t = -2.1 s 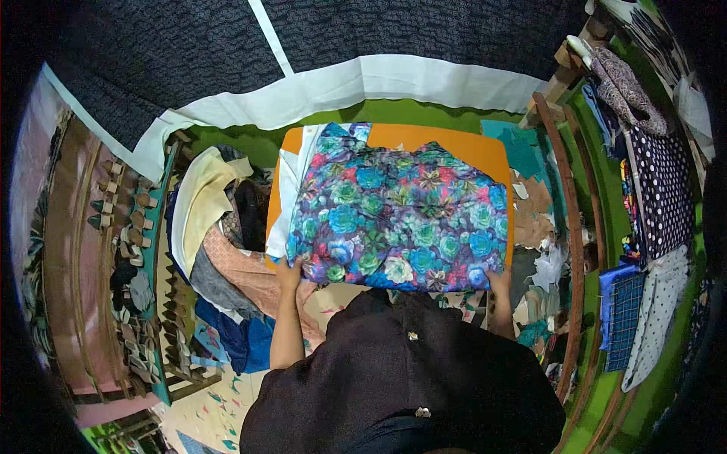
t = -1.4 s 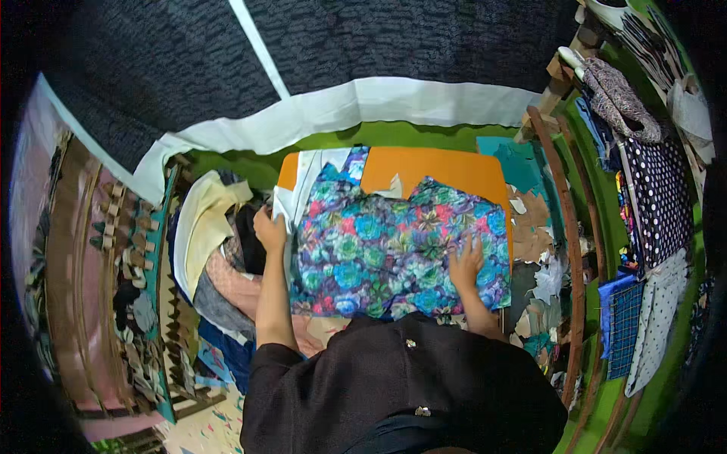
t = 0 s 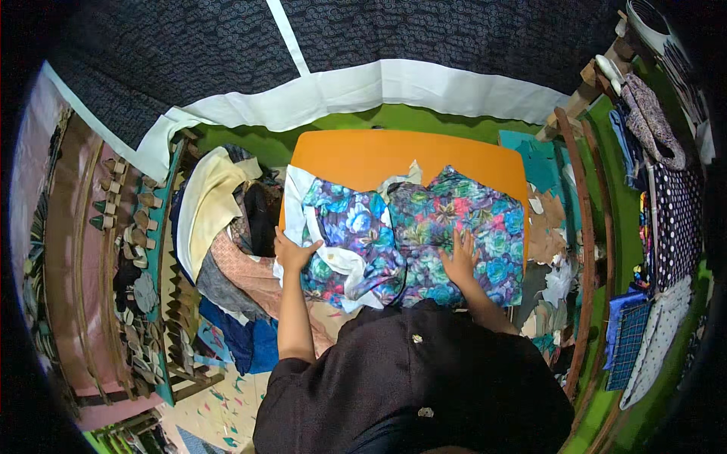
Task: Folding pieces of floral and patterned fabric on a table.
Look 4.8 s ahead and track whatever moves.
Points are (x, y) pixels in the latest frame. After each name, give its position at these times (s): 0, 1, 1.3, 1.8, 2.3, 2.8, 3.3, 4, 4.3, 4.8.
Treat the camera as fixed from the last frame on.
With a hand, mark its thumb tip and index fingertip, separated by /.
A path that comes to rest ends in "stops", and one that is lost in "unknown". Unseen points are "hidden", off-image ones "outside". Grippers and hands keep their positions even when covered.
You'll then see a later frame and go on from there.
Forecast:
blue and purple floral fabric: (403, 244) (435, 241) (439, 244) (442, 238) (452, 237) (454, 236) (452, 237) (425, 245) (434, 251) (472, 235)
left hand: (318, 244)/(278, 229) (443, 272)/(443, 246) (368, 254)/(342, 240) (380, 256)/(372, 234) (458, 291)/(464, 270) (432, 254)/(413, 232) (430, 215)/(426, 221) (384, 247)/(379, 252) (409, 290)/(426, 260) (448, 230)/(451, 229)
right hand: (441, 253)/(456, 231) (440, 214)/(439, 208) (418, 227)/(441, 200) (389, 227)/(401, 223) (459, 235)/(463, 231) (482, 241)/(504, 231) (476, 224)/(469, 227) (467, 261)/(466, 264) (483, 264)/(479, 265) (497, 267)/(493, 264)

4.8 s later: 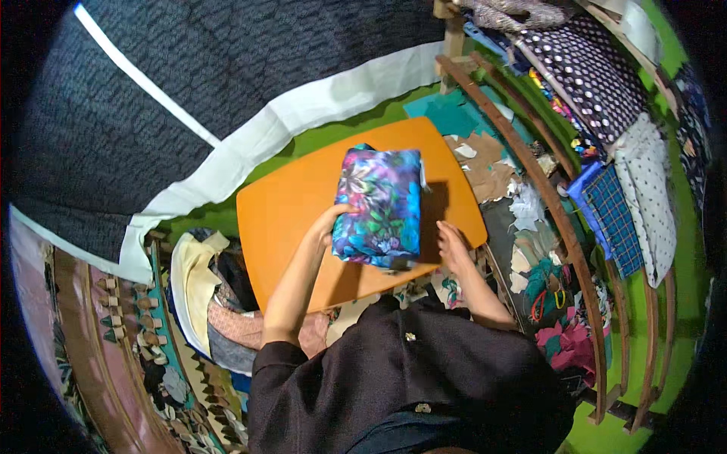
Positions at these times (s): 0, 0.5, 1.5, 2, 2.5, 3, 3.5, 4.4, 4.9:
blue and purple floral fabric: (379, 207) (471, 203) (680, 278) (653, 210) (648, 179) (655, 180) (665, 188) stops
left hand: (359, 213)/(367, 211) (444, 226)/(447, 198) (670, 298)/(688, 261) (660, 177)/(659, 177) (642, 164)/(650, 140) (633, 186)/(648, 156) (416, 225)/(415, 199) (236, 324)/(226, 321) (229, 301)/(222, 293)
right hand: (440, 224)/(440, 224) (496, 223)/(501, 213) (673, 306)/(682, 294) (671, 213)/(671, 206) (666, 183)/(672, 180) (659, 204)/(677, 189) (566, 199)/(578, 191) (282, 306)/(275, 291) (262, 318)/(253, 306)

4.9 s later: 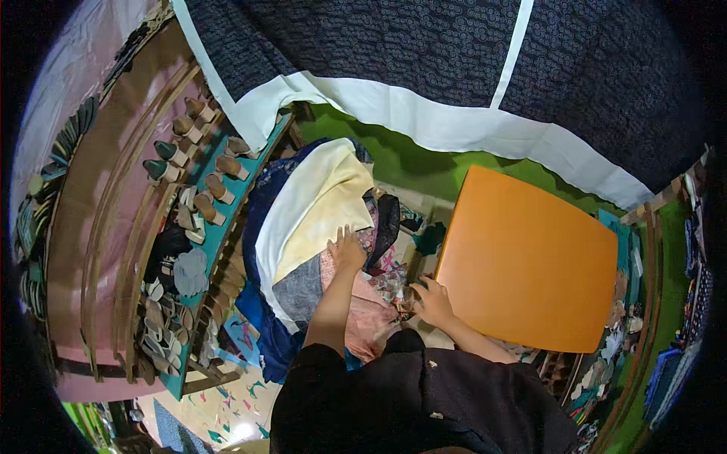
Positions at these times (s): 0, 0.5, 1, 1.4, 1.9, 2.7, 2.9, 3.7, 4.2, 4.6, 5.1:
gray patterned fabric with cream backing: (312, 216) (316, 232) (351, 303) (472, 390) (524, 423) (537, 426) (541, 422) (561, 413) (525, 405) (513, 408) (505, 420)
left hand: (359, 249)/(354, 235) (362, 251)/(360, 247) (415, 364)/(406, 344) (465, 397)/(458, 387) (511, 417)/(528, 404) (515, 416)/(512, 410) (510, 400)/(516, 391) (454, 362)/(467, 354) (514, 403)/(528, 386) (483, 410)/(486, 399) (475, 384)/(494, 377)
right hand: (417, 305)/(415, 285) (417, 313)/(416, 292) (410, 359)/(403, 350) (510, 396)/(506, 389) (558, 425)/(566, 415) (599, 424)/(591, 419) (608, 430)/(598, 429) unknown

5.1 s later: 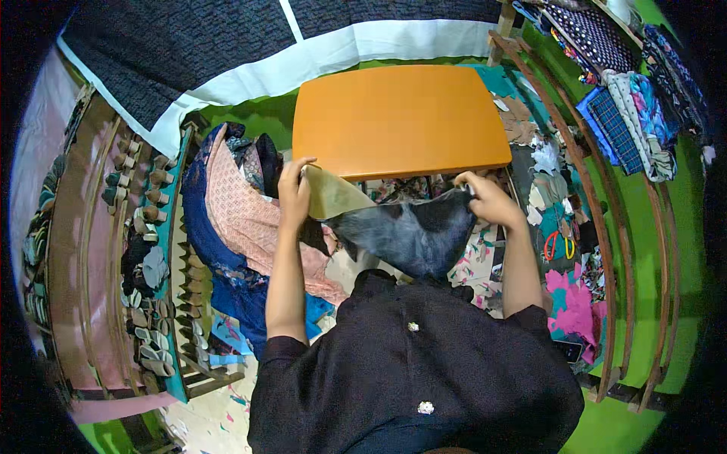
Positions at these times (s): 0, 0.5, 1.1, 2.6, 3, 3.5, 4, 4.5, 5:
gray patterned fabric with cream backing: (400, 230) (415, 165) (400, 86) (394, 101) (381, 97) (373, 107) (378, 110) (360, 120) (388, 112)
left hand: (303, 177)/(311, 161) (312, 90)/(324, 97) (301, 13)/(313, 18) (277, 131)/(284, 128) (309, 151)/(290, 158) (335, 121)/(305, 113) (308, 99)/(302, 101) (288, 141)/(284, 145) (315, 141)/(300, 140)
right hand: (473, 206)/(461, 187) (516, 110)/(517, 106) (479, 17)/(479, 20) (532, 139)/(527, 136) (371, 66)/(363, 65) (421, 118)/(428, 111) (442, 146)/(446, 154) (433, 144)/(437, 152) (478, 133)/(489, 125)

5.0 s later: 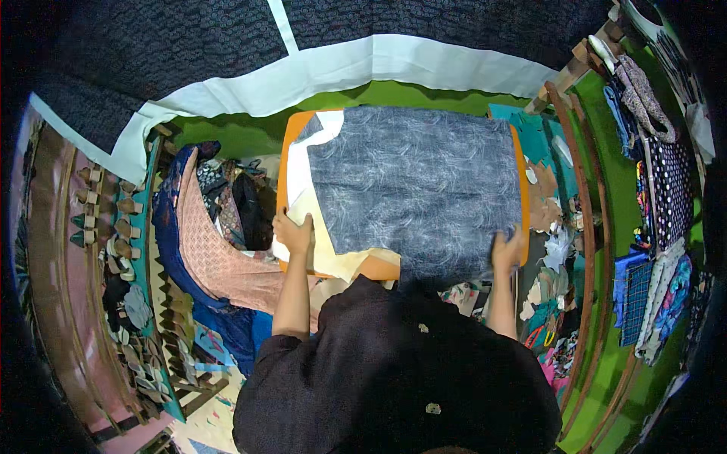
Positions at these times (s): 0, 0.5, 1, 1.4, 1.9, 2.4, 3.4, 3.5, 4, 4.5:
gray patterned fabric with cream backing: (403, 193) (415, 196) (407, 199) (394, 198) (405, 193) (412, 191) (406, 195) (394, 192) (389, 192) (393, 177)
left hand: (306, 215)/(287, 209) (319, 221)/(303, 214) (303, 276)/(302, 277) (306, 239)/(299, 233) (426, 234)/(429, 216) (447, 214)/(432, 215) (298, 198)/(291, 201) (273, 192)/(266, 197) (276, 165)/(272, 170) (314, 210)/(302, 186)
right hand: (501, 234)/(516, 227) (449, 240)/(466, 218) (369, 253)/(370, 222) (369, 212)/(372, 212) (459, 196)/(457, 194) (430, 234)/(439, 212) (452, 239)/(469, 227) (463, 237)/(480, 226) (503, 209)/(512, 206) (463, 226)/(478, 209)

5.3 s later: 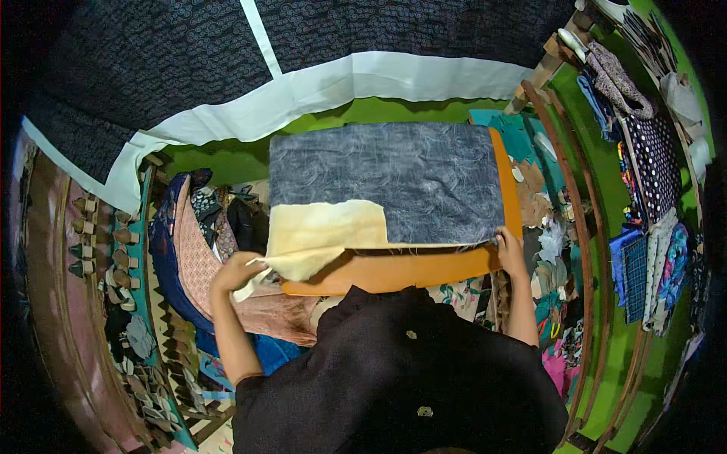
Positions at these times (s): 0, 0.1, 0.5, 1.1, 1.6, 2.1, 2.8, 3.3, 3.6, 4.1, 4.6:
gray patterned fabric with cream backing: (384, 191) (382, 204) (392, 236) (392, 219) (389, 219) (394, 221) (400, 204) (396, 202) (412, 195) (429, 104) (388, 186)
left hand: (265, 267)/(265, 269) (255, 282)/(255, 281) (245, 226)/(245, 224) (296, 228)/(274, 214) (282, 237)/(273, 233) (375, 212)/(370, 188) (403, 202)/(388, 180) (376, 183)/(366, 171) (378, 169)/(373, 175) (351, 56)/(364, 56) (320, 235)/(328, 227)
right hand: (499, 238)/(499, 233) (505, 259)/(502, 255) (531, 240)/(524, 236) (482, 219)/(498, 205) (498, 235)/(507, 232) (496, 251)/(516, 250) (475, 236)/(493, 239) (439, 237)/(441, 237) (463, 210)/(465, 204) (513, 73)/(511, 74) (446, 223)/(444, 217)

